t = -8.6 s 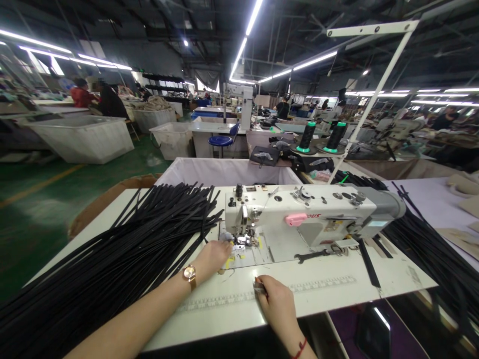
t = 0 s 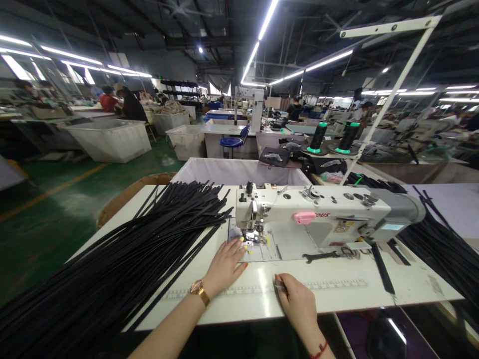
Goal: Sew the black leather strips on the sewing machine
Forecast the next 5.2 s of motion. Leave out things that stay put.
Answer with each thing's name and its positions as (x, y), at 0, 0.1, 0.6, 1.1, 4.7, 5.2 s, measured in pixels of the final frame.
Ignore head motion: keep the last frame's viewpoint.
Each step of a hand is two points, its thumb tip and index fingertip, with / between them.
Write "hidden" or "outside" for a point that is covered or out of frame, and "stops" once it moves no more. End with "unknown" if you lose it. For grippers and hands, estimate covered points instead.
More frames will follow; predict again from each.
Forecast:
left hand: (244, 264)/(247, 249) (244, 263)/(247, 248) (245, 262)/(248, 247) (245, 262)/(248, 246) (221, 235)/(219, 223) unknown

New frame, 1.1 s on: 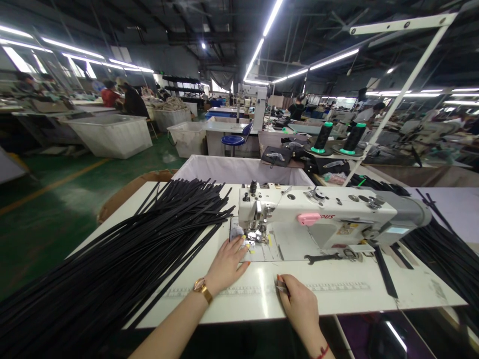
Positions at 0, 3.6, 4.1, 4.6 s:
thread snips: (282, 286) hidden hidden (316, 317)
left hand: (247, 262)/(250, 246) (224, 235)/(222, 222) unknown

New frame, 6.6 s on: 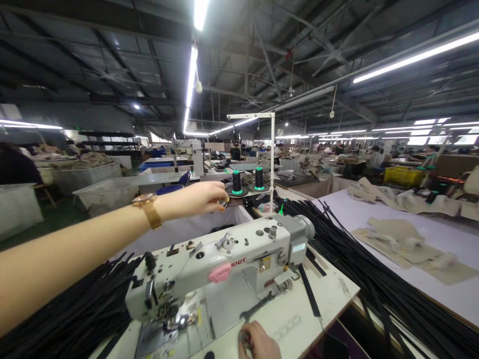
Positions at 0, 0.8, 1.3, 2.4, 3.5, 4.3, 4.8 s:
bobbin wound with black thread: (224, 202) (209, 316) (176, 313) (191, 268) (195, 263) (188, 265) (175, 273)
left hand: (225, 210)/(228, 210) (206, 329)/(212, 312) (167, 327)/(176, 315) (184, 279)/(191, 265) (183, 280)/(189, 264) (177, 279)/(182, 263) (173, 275)/(178, 261)
right hand: (245, 346)/(240, 333) (226, 241)/(231, 243) (252, 260)/(245, 257) (230, 233)/(232, 235) (230, 232)/(229, 234) (226, 238)/(228, 239) (229, 237)/(230, 239)

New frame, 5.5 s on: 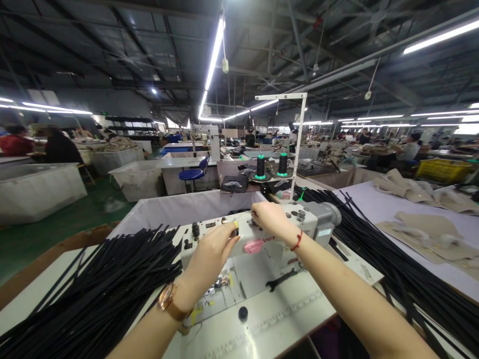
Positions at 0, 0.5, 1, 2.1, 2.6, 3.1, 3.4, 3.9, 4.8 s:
bobbin wound with black thread: (235, 231) (236, 246) hidden hidden hidden hidden hidden hidden hidden
left hand: (233, 240)/(236, 231) (239, 243)/(244, 237) (244, 233)/(247, 234) (247, 242)/(249, 243) (243, 241)/(245, 243) stops
right hand: (261, 216)/(261, 217) (262, 220)/(262, 221) (262, 216)/(262, 217) (265, 219)/(264, 220) (271, 224)/(270, 224) (266, 221)/(267, 224) (265, 219)/(265, 221) (270, 219)/(270, 221) unknown

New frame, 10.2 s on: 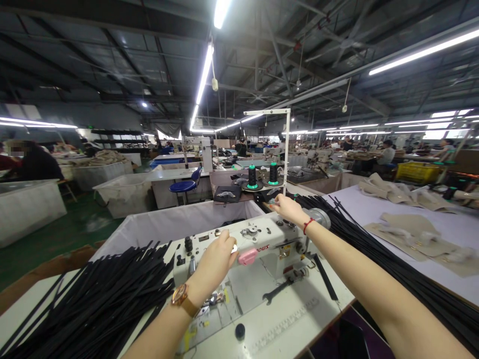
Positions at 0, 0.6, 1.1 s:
left hand: (234, 249)/(236, 249) (240, 249)/(242, 247) (239, 308)/(242, 301)
right hand: (271, 205)/(275, 204) (258, 234)/(261, 234) (250, 304)/(251, 318)

